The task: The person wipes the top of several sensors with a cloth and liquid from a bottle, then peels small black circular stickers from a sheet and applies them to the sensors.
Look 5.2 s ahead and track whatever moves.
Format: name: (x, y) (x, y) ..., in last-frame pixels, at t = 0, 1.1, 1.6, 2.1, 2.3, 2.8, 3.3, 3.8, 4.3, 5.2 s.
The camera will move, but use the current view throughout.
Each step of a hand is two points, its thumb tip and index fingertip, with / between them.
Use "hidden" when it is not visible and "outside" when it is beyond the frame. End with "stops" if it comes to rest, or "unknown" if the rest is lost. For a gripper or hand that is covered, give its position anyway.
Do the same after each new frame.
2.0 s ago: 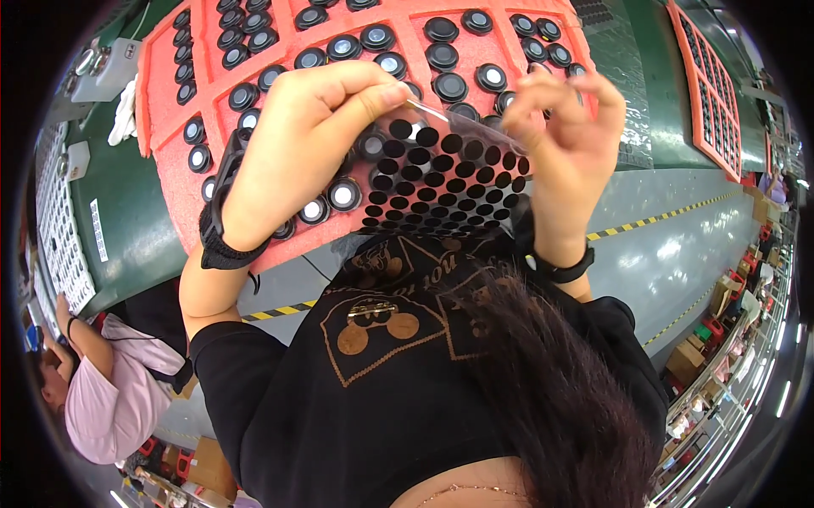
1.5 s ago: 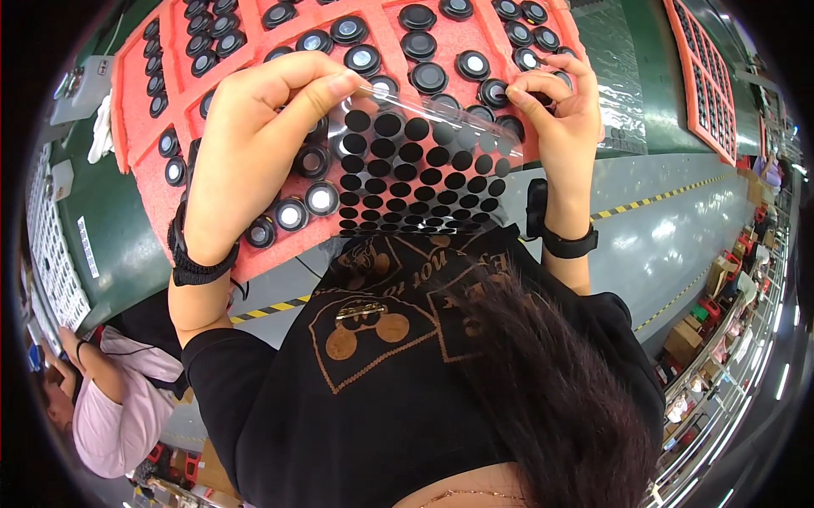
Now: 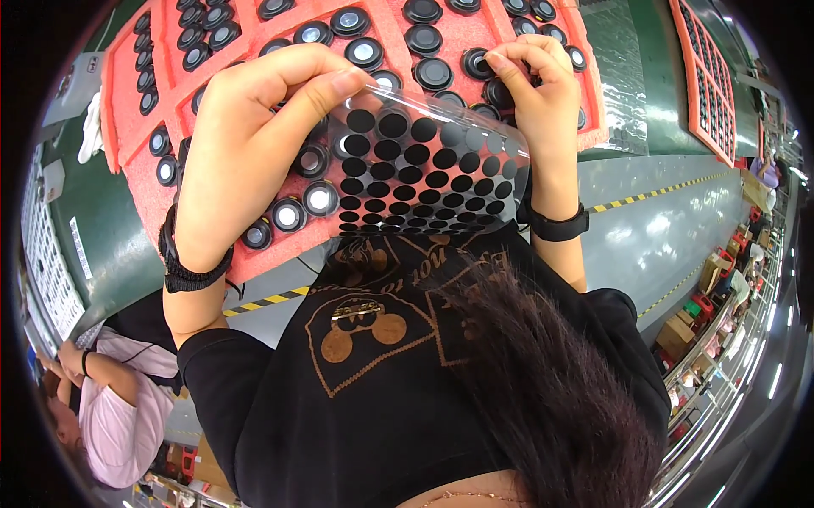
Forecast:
clear sheet of black circular stickers: (426, 165) (414, 151) (393, 165) (402, 173) (393, 173) (406, 161) (407, 158) (409, 152) (412, 152) (423, 159)
black circular sticker: hidden hidden hidden hidden (402, 101) (440, 32) outside stops
black circular sticker: hidden hidden hidden (406, 54) (407, 68) hidden hidden hidden hidden (561, 79)
left hand: (345, 78)/(362, 87) (372, 65)/(378, 50) (369, 109)/(370, 89) (374, 99)/(374, 98) (378, 100)/(382, 100) (364, 83)/(368, 88) (354, 87)/(359, 92) (362, 82)/(362, 86) (358, 80)/(360, 82) (354, 85)/(360, 87)
right hand: (491, 58)/(495, 52) (461, 124)/(460, 74) (431, 107)/(432, 84) (422, 96)/(426, 64) (414, 109)/(417, 67) outside outside outside outside (559, 89)/(557, 85)

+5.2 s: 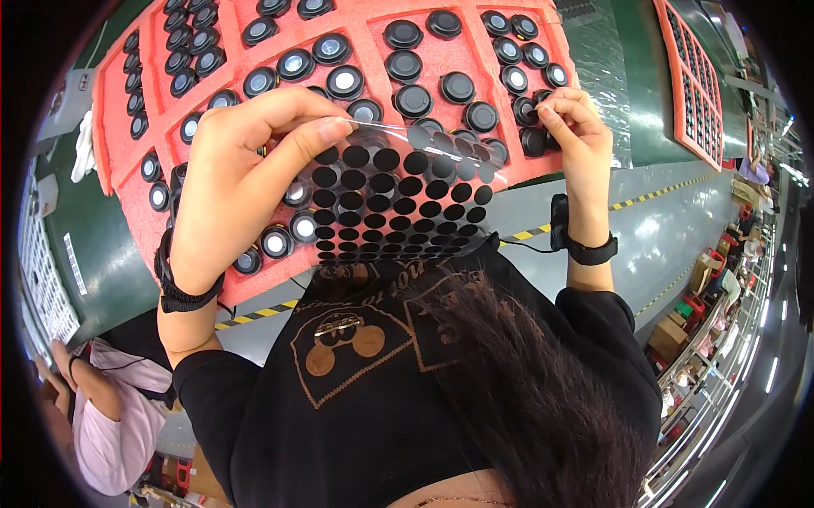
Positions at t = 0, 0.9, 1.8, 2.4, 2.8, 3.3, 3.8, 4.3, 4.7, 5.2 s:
clear sheet of black circular stickers: (401, 197) (398, 199) (366, 227) (365, 222) (380, 193) (383, 192) (369, 215) (366, 210) (364, 224) (373, 208)
black circular sticker: hidden hidden hidden hidden hidden hidden hidden hidden (429, 68) (583, 46)
left hand: (335, 126)/(341, 125) (337, 135)/(341, 125) (352, 154)/(363, 159) (348, 148)/(358, 161) (317, 102)/(340, 110) (346, 112)/(353, 93) (354, 166)/(359, 160) (349, 156)/(349, 155) (352, 165)/(352, 164) (346, 156)/(343, 152)
right hand: (540, 112)/(539, 107) (468, 131)/(490, 81) (384, 160)/(389, 158) (381, 168)/(382, 167) (427, 157)/(439, 69) (438, 146)/(439, 83) (414, 160)/(403, 113) (434, 166)/(429, 122) (413, 167)/(428, 63) (555, 100)/(592, 47)

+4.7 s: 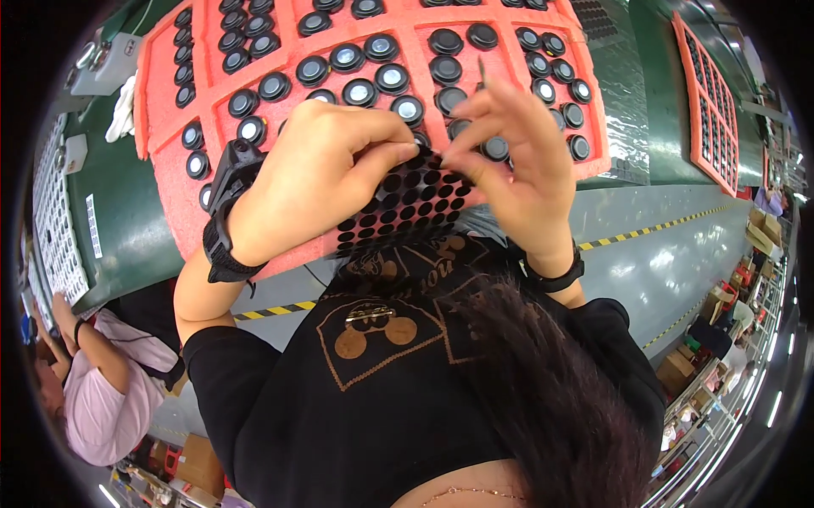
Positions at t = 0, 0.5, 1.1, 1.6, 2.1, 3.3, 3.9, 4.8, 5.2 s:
clear sheet of black circular stickers: (410, 203) (418, 191) (419, 179) stops
black circular sticker: hidden (578, 76) (582, 44) (582, 49) hidden (568, 74) stops
black circular sticker: (481, 67) (609, 64) (613, 26) hidden hidden hidden (561, 48) (554, 52) (560, 45)
left hand: (403, 147)/(403, 147) (397, 139)/(395, 135) (381, 134)/(379, 131) (380, 135)/(379, 129) (380, 136)/(379, 129) (382, 138)/(378, 131) (385, 139)/(382, 130) (380, 137)/(379, 130) (406, 137)/(397, 132)
right hand: (457, 157)/(483, 60) (584, 112)/(617, 66) (597, 86)/(621, 30) (594, 92)/(618, 34) (595, 85)/(624, 33) (576, 81)/(578, 40) (579, 51)/(575, 39) (565, 48)/(566, 34) (511, 124)/(505, 98)

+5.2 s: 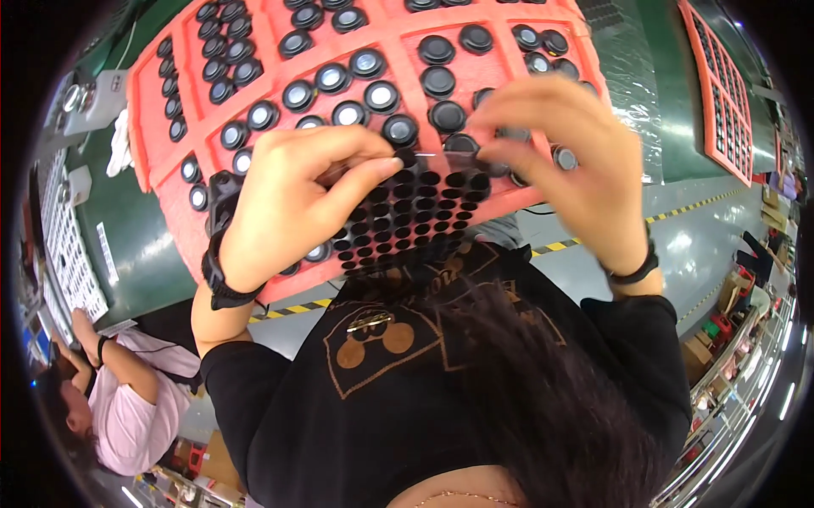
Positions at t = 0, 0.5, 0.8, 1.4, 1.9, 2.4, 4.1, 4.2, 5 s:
clear sheet of black circular stickers: (410, 210) (404, 232) (410, 219) (406, 221) (411, 215) (408, 212) (407, 203) stops
black circular sticker: hidden hidden hidden hidden (485, 163) (576, 95) (541, 91) stops
black circular sticker: hidden hidden hidden hidden (510, 85) (574, 31) (535, 60) stops
left hand: (390, 164)/(381, 158) (402, 179)/(399, 174) (387, 162)/(388, 158) (383, 156)/(387, 156) (387, 156)/(390, 157) (379, 147)/(382, 148) (371, 147)/(372, 147) (371, 147)/(371, 147) (373, 146)/(378, 141)
right hand: (497, 143)/(488, 118) (438, 185)/(438, 171) (508, 162)/(505, 101) (496, 163)/(492, 113) (491, 166)/(502, 101) (584, 91)/(585, 33) (553, 60)/(547, 58) (551, 60)/(545, 57) (537, 112)/(546, 52)

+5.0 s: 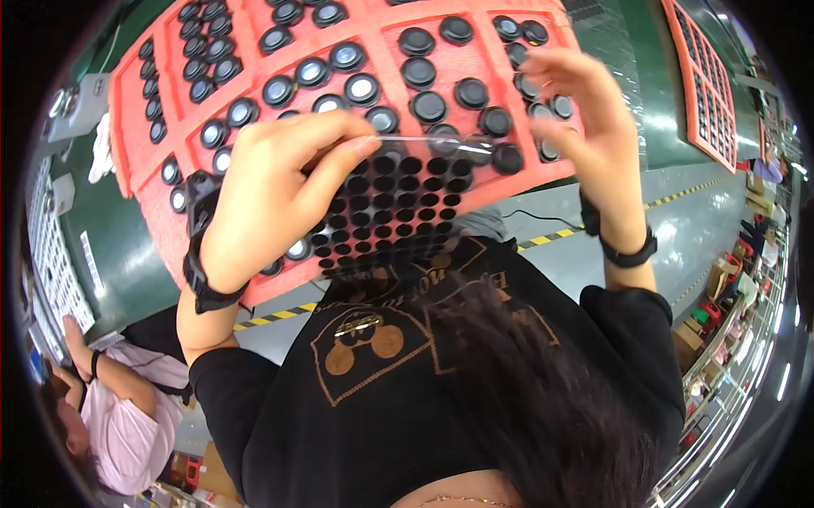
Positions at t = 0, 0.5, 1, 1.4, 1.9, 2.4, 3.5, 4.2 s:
clear sheet of black circular stickers: (392, 203) (398, 185) (397, 205) (380, 207) (379, 217) (380, 223) (404, 201) (404, 196)
black circular sticker: hidden hidden hidden hidden hidden (394, 144) (507, 30) (504, 33)
left hand: (360, 144)/(364, 140) (359, 132)/(366, 102) (367, 135)/(378, 112) (343, 134)/(356, 119) (345, 133)/(352, 126) (362, 142)/(358, 142) (340, 151)/(341, 151) (336, 151)/(337, 151)
right hand: (525, 107)/(534, 46) (463, 133)/(460, 83) (408, 143)/(401, 96) (409, 142)/(415, 105) (429, 148)/(438, 136) (403, 153)/(430, 60) (523, 24)/outside (512, 30)/outside

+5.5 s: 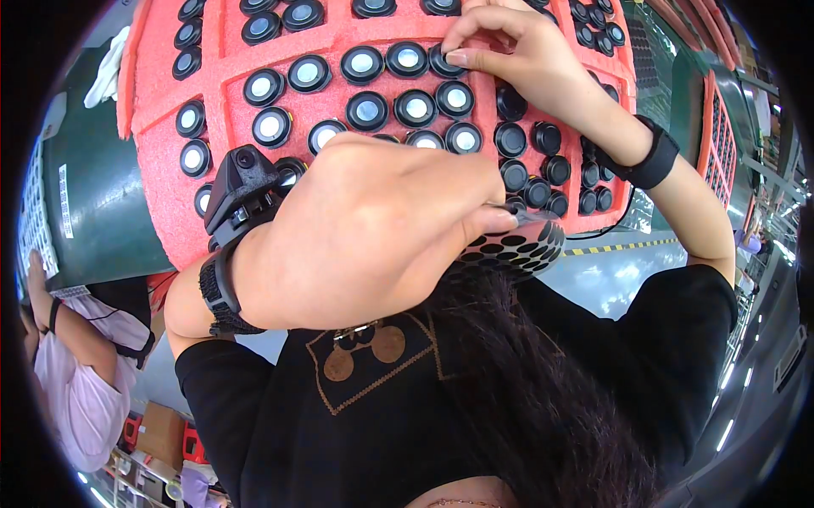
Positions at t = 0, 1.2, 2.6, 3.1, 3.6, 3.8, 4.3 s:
clear sheet of black circular stickers: (509, 244) (475, 231) (369, 244) (318, 288) (311, 284) stops
black circular sticker: hidden hidden (510, 215) (455, 202) (456, 201) (454, 209) (414, 208)
left hand: (479, 220)/(474, 206) (465, 167)/(467, 149) (298, 157)/(297, 154) (234, 245)/(234, 238) (224, 245)/(226, 236) (223, 245)/(223, 235) (219, 244)/(218, 232)
right hand: (457, 65)/(442, 37) (555, 192)/(568, 184) (525, 211)/(582, 145) (474, 202)/(505, 143) (473, 192)/(487, 160) (466, 194)/(477, 168) (428, 211)/(431, 204)

